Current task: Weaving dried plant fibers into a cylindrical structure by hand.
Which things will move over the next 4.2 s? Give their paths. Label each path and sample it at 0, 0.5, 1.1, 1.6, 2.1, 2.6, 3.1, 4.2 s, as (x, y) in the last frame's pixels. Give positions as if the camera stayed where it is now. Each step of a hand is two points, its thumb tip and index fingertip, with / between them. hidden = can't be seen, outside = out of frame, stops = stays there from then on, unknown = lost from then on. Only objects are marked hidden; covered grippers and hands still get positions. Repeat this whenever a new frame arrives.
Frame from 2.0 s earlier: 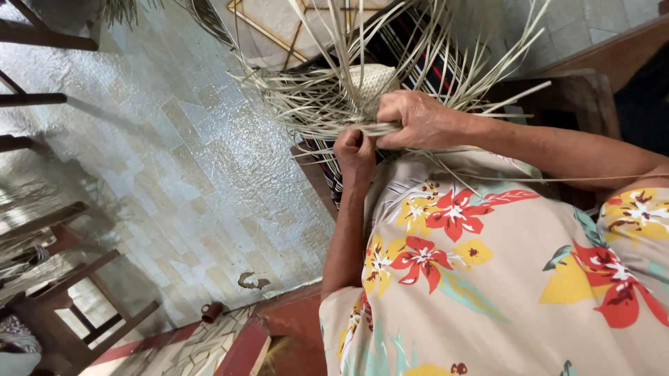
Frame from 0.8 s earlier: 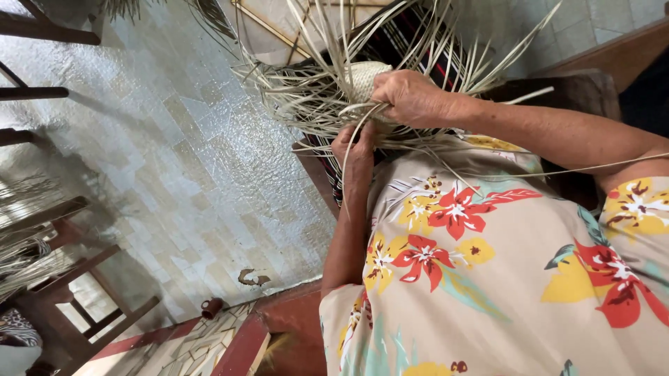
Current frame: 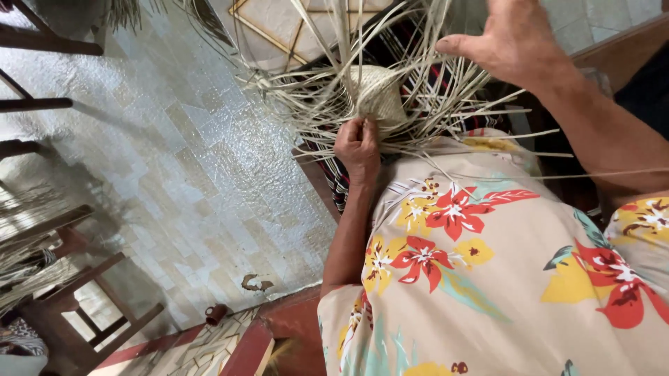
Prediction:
woven straw cylinder with loose fibers: (374, 96) (376, 92) (373, 93) (373, 92) (362, 84) (361, 81) (361, 80) (368, 87)
left hand: (371, 115)/(371, 125) (367, 118)/(367, 116) (255, 104)/(245, 110) (362, 116)/(366, 139) (367, 105)/(358, 122) (366, 109)/(362, 113) (356, 102)/(357, 128) (401, 128)/(421, 111)
right hand: (433, 50)/(461, 25) (398, 145)/(408, 114) (401, 134)/(406, 133) (400, 134)/(400, 133) (370, 111)/(367, 106) (362, 108)/(368, 108) (364, 103)/(373, 105) (375, 79)/(364, 62)

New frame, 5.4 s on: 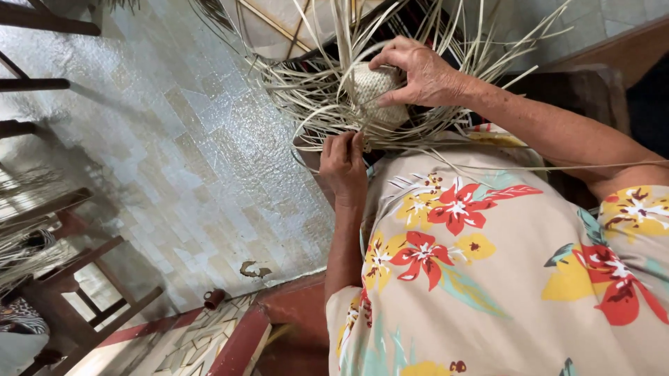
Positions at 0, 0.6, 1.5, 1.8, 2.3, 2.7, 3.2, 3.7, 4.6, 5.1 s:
left hand: (360, 134)/(355, 136) (366, 140)/(370, 144) (362, 133)/(366, 133) (364, 130)/(368, 137) (364, 131)/(372, 133) (369, 130)/(370, 131) (372, 126)/(374, 134) (367, 121)/(373, 131) (371, 125)/(373, 138) (371, 120)/(372, 142)
right hand: (381, 102)/(371, 69) (378, 110)/(377, 92) (374, 152)/(377, 146) (373, 163)/(389, 155) (384, 137)/(386, 138) (381, 128)/(370, 135) (369, 128)/(362, 121) (383, 133)/(387, 132) (373, 124)/(372, 121) (383, 145)/(384, 136)

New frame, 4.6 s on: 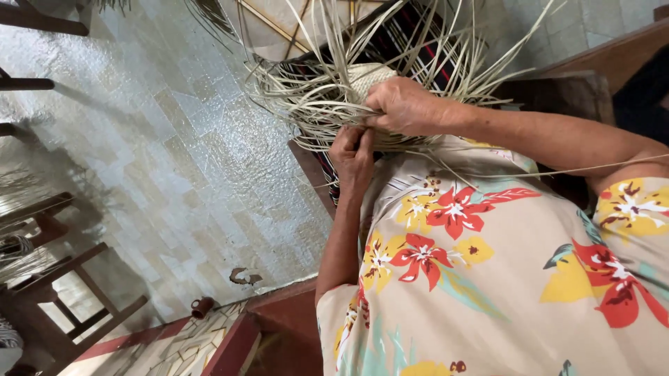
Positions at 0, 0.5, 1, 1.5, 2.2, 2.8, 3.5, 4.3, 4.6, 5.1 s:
left hand: (368, 125)/(370, 138) (367, 120)/(368, 142) (373, 123)/(373, 135) (377, 122)/(376, 131) (376, 114)/(367, 105) (224, 74)/(217, 80) (380, 115)/(366, 130) (359, 118)/(360, 124) (338, 131)/(334, 132) (253, 179)/(249, 178)
right hand: (369, 124)/(368, 122) (380, 146)/(381, 137) (392, 132)/(398, 129) (373, 74)/(381, 48) (396, 132)/(403, 131) (395, 135)/(401, 136) (390, 135)/(396, 134) (401, 78)/(398, 50) (382, 89)/(377, 62) (379, 100)/(362, 61)

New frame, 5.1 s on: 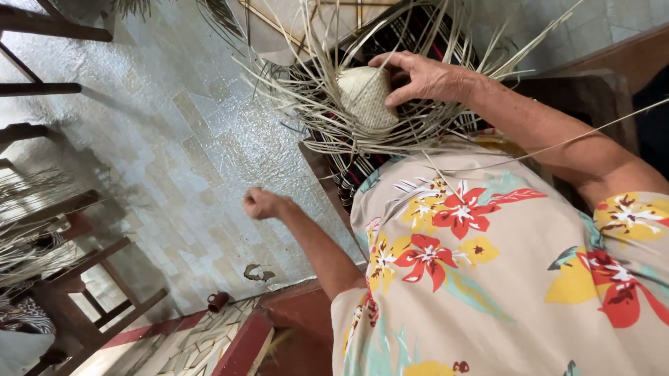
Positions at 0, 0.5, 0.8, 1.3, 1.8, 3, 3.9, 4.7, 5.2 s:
woven straw cylinder with loose fibers: (368, 97) (384, 83) (423, 121) (408, 86) (393, 91) (380, 94) (380, 94) (389, 94) (392, 97)
left hand: (264, 181)/(260, 179) (354, 170)/(359, 181) (331, 109)/(314, 85) unknown
right hand: (386, 104)/(369, 65) (394, 87)/(381, 47) (430, 145)/(404, 84) (415, 98)/(408, 44) (396, 103)/(400, 62) (383, 111)/(376, 114) (383, 103)/(379, 111) (401, 87)/(397, 76) (396, 99)/(379, 66)

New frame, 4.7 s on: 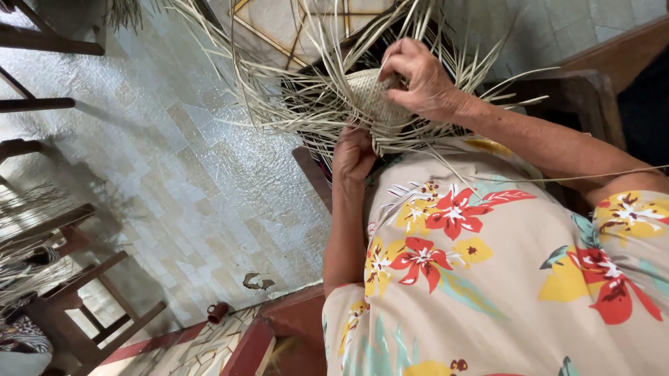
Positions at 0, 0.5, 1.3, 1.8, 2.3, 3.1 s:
left hand: (371, 129)/(366, 113) (368, 128)/(363, 123) (361, 135)/(358, 135) (366, 128)/(360, 125) stops
right hand: (387, 93)/(384, 83) (383, 105)/(365, 74) (381, 105)/(371, 65) (391, 115)/(406, 115) (364, 111)/(356, 118) (357, 123)/(354, 125)

